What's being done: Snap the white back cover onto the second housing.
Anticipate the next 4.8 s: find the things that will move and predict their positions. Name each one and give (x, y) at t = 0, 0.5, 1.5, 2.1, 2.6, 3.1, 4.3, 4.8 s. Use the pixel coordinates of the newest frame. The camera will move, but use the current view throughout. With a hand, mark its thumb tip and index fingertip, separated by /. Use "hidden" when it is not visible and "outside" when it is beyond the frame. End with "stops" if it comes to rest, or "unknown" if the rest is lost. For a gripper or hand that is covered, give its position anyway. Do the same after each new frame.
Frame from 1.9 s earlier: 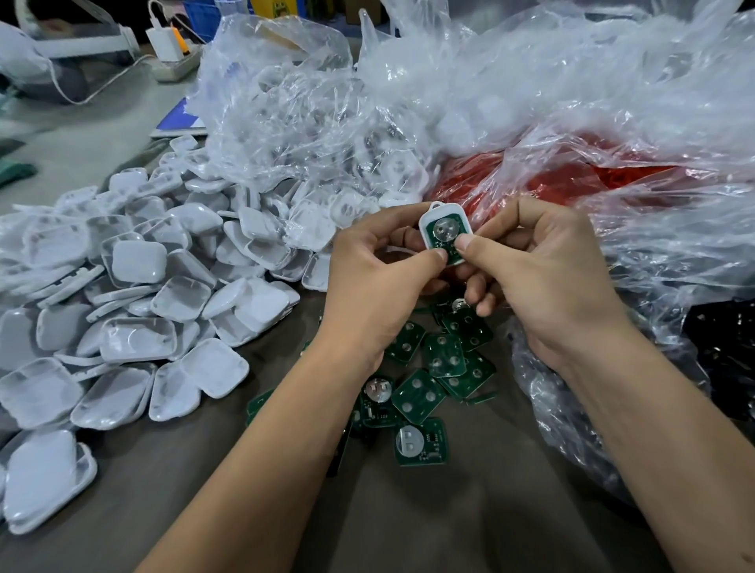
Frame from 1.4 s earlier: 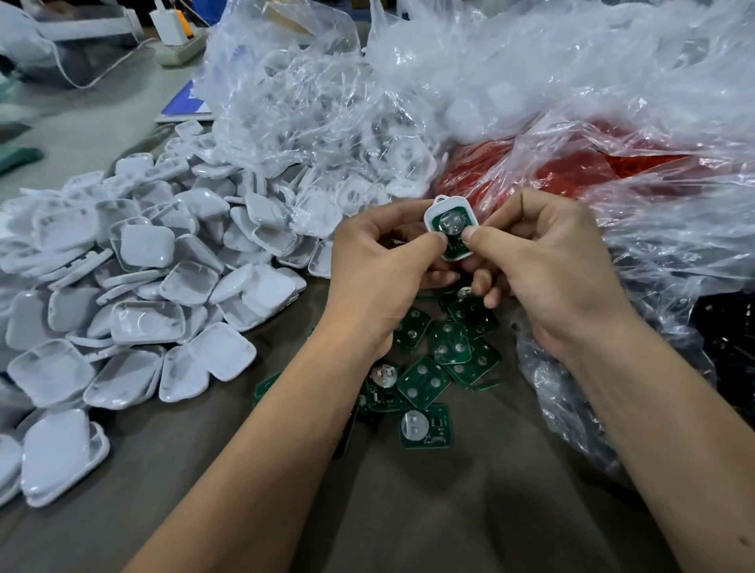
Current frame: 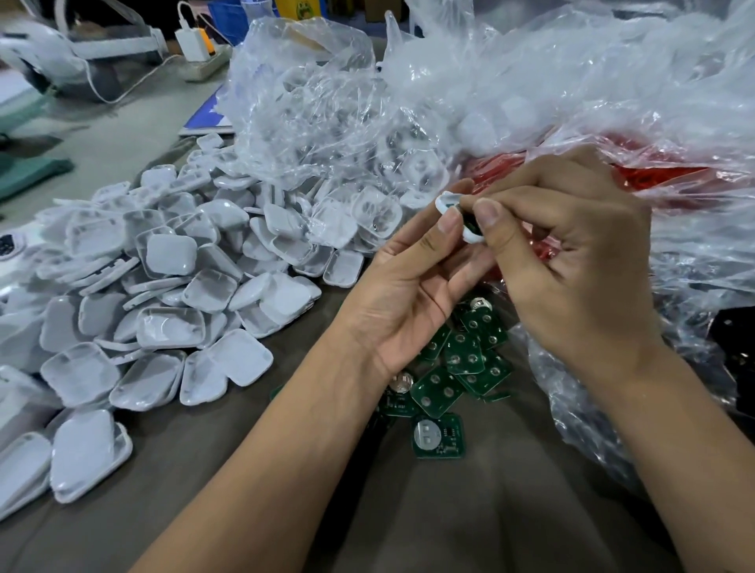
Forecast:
white housing with green circuit board: (461, 216) (428, 190) (370, 165) (399, 176) (407, 186) (436, 203) (477, 238) (471, 230)
white back cover: hidden hidden (456, 246) (466, 252) (498, 239) (539, 180) (488, 231) (478, 225)
left hand: (462, 221)/(477, 197) (413, 197)/(428, 177) (375, 174)/(387, 140) (381, 184)/(410, 155) (403, 195)/(412, 167) (455, 237)/(446, 174) (492, 268)/(457, 210) (491, 266)/(462, 215)
right hand: (487, 194)/(476, 202) (487, 151)/(466, 165) (483, 233)/(474, 243) (487, 249)/(448, 237) (502, 228)/(476, 206) (532, 200)/(532, 157) (462, 248)/(464, 193) (486, 223)/(483, 202)

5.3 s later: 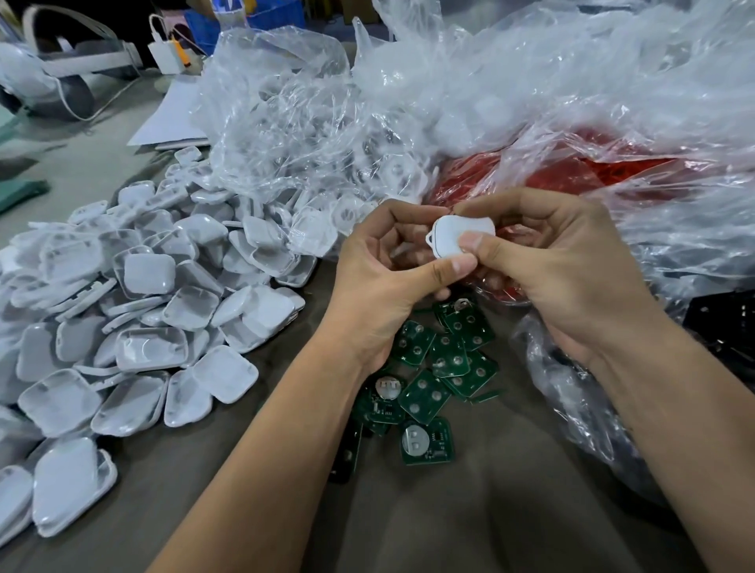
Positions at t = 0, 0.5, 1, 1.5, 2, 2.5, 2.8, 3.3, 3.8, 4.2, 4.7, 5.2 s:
white housing with green circuit board: (458, 240) (450, 251) (451, 251) (452, 256) (445, 254) (441, 262) (443, 263) (435, 238) (438, 245) (431, 253) (439, 243) (441, 251)
white back cover: (464, 236) (452, 247) (452, 248) (452, 254) (445, 252) (442, 259) (444, 260) (436, 234) (439, 239) (432, 250) hidden hidden
left hand: (475, 263)/(446, 227) (435, 233)/(434, 242) (439, 244)/(439, 241) (443, 254)/(438, 250) (430, 245)/(435, 244) (434, 261)/(434, 255) (436, 265)/(432, 255) (430, 249)/(417, 250) (428, 239)/(415, 235) (413, 236)/(409, 245) (411, 226)/(424, 234) (416, 232)/(426, 249)
right hand: (461, 242)/(464, 215) (452, 241)/(459, 226) (460, 230)/(465, 230) (458, 234)/(470, 238) (458, 246)/(465, 247) (452, 255)/(444, 243) (451, 258)/(448, 246) (447, 246)/(453, 227) (449, 235)/(469, 241) (437, 255)/(444, 231) (458, 240)/(442, 249) (466, 246)/(442, 253)

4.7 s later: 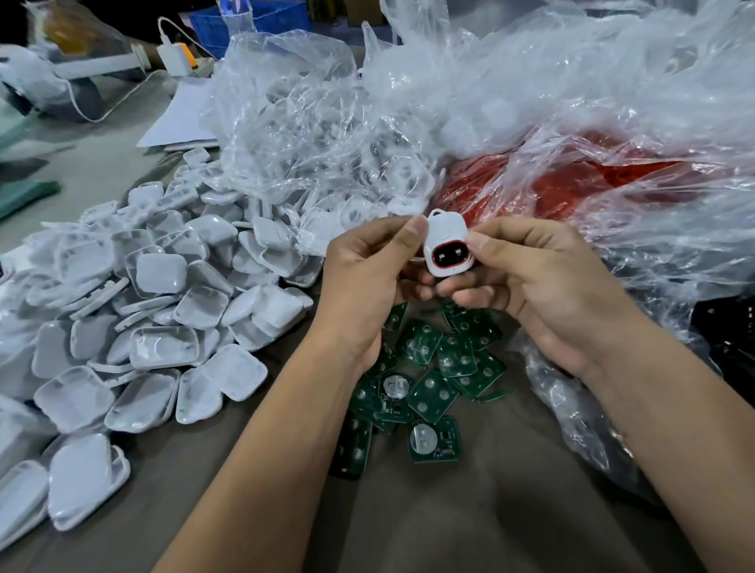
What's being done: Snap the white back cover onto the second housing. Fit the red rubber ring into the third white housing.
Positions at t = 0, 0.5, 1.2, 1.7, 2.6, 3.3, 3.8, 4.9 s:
white housing with green circuit board: (448, 243) (451, 251) (516, 29) hidden hidden hidden hidden hidden
white housing with two holes: hidden hidden hidden hidden hidden (334, 162) (670, 200) (554, 189)
left hand: (420, 227)/(434, 235) (426, 232)/(436, 249) (479, 57)/(486, 80) (499, 77)/(511, 73) (337, 189)/(338, 182) (349, 164)/(324, 171) (684, 219)/(670, 200) (550, 197)/(557, 183)
right hand: (468, 241)/(452, 250) (477, 246)/(452, 254) (524, 25)/(502, 25) outside (348, 147)/(334, 143) (333, 183)/(340, 170) outside (602, 178)/(583, 190)

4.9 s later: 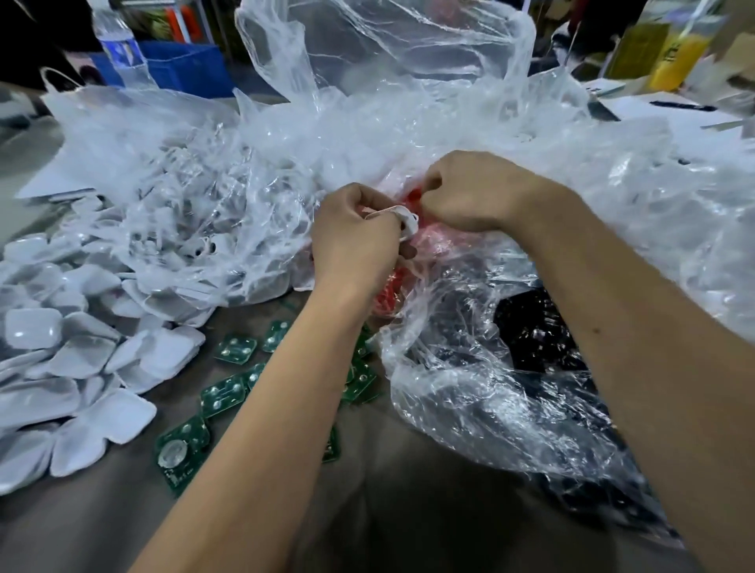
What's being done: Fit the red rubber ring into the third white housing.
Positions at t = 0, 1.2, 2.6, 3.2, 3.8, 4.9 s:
white housing with two holes: (396, 221) (322, 252) (271, 270) (308, 281) (317, 272) (309, 265)
red rubber ring: hidden (353, 189) (321, 260) (320, 244) (354, 225) (309, 248)
left hand: (395, 227)/(397, 216) (307, 239)/(313, 242) (311, 261)/(310, 266) (322, 246)/(320, 248) (306, 256)/(327, 257) (293, 251)/(302, 253)
right hand: (438, 209)/(431, 219) (342, 199)/(320, 211) (311, 270)/(322, 294) (325, 249)/(323, 244) (364, 234)/(361, 237) (324, 250)/(326, 240)

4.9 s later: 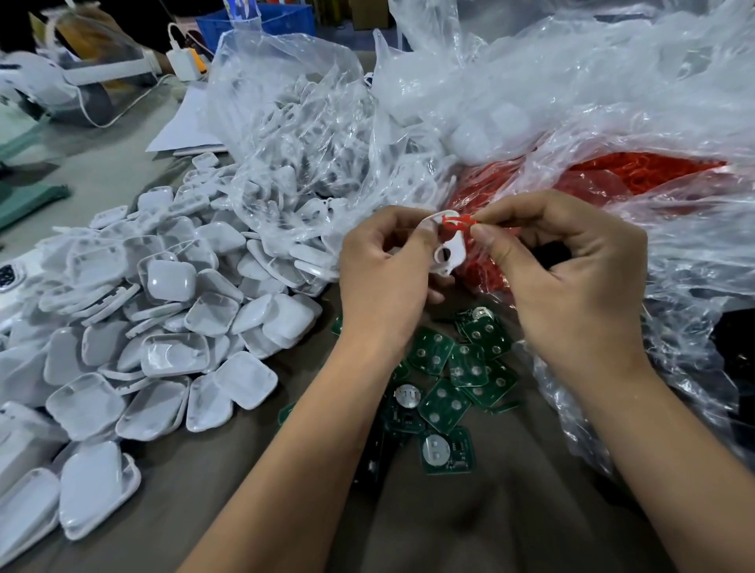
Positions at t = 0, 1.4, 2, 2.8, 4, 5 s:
white housing with two holes: (446, 243) (471, 247) (478, 259) (468, 260) (434, 305) (459, 291)
red rubber ring: (460, 223) (476, 245) (474, 245) (468, 243) (481, 245) (458, 260)
small black plastic insert: (551, 253) (536, 260) (544, 254) (544, 254) hidden hidden
left hand: (428, 225)/(440, 228) (459, 242)/(472, 240) (473, 243)/(480, 240) (449, 230)/(464, 231) (449, 295)/(442, 259) (445, 286)/(442, 272)
right hand: (479, 227)/(483, 215) (483, 238)/(484, 237) (472, 240)/(491, 233) (465, 245)/(485, 248) (474, 247)/(481, 232) (469, 254)/(472, 251)

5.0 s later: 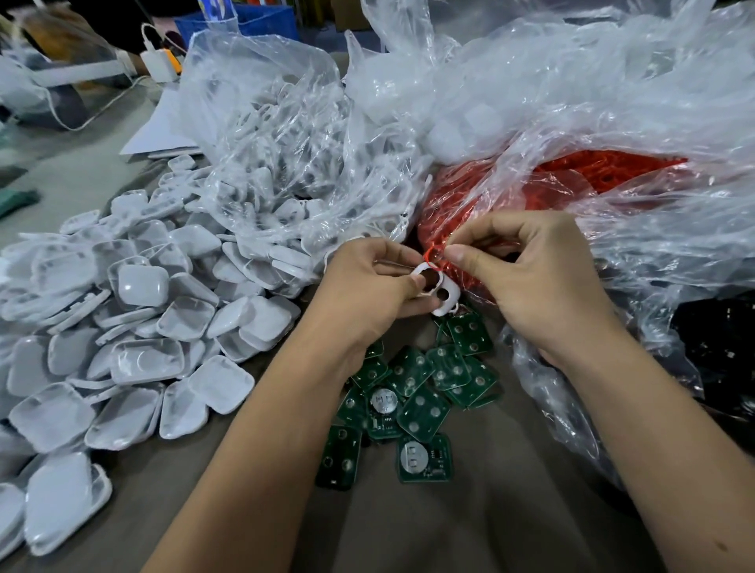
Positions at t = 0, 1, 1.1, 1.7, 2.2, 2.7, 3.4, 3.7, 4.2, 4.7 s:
white housing with two holes: (436, 289) (432, 291) (432, 293) (432, 295) (433, 298) (435, 289) (421, 243) (427, 239) (441, 259) (440, 252)
red rubber ring: (434, 259) (430, 279) (429, 281) (430, 284) (432, 286) (436, 277) (426, 232) (429, 233) stops
left hand: (423, 285)/(419, 271) (411, 272)/(431, 264) (410, 271)/(432, 264) (411, 273)/(433, 266) (423, 275)/(438, 266) (437, 288)/(441, 259) (431, 239)/(417, 229) (432, 244)/(419, 224) (441, 250)/(433, 237) (430, 240)/(435, 229)
right hand: (445, 253)/(446, 249) (439, 275)/(439, 269) (438, 277)/(439, 271) (435, 277)/(436, 271) (437, 281)/(440, 278) (431, 283)/(455, 266) (434, 250)/(439, 226) (426, 263)/(437, 216) (449, 246)/(445, 242) (464, 240)/(446, 247)

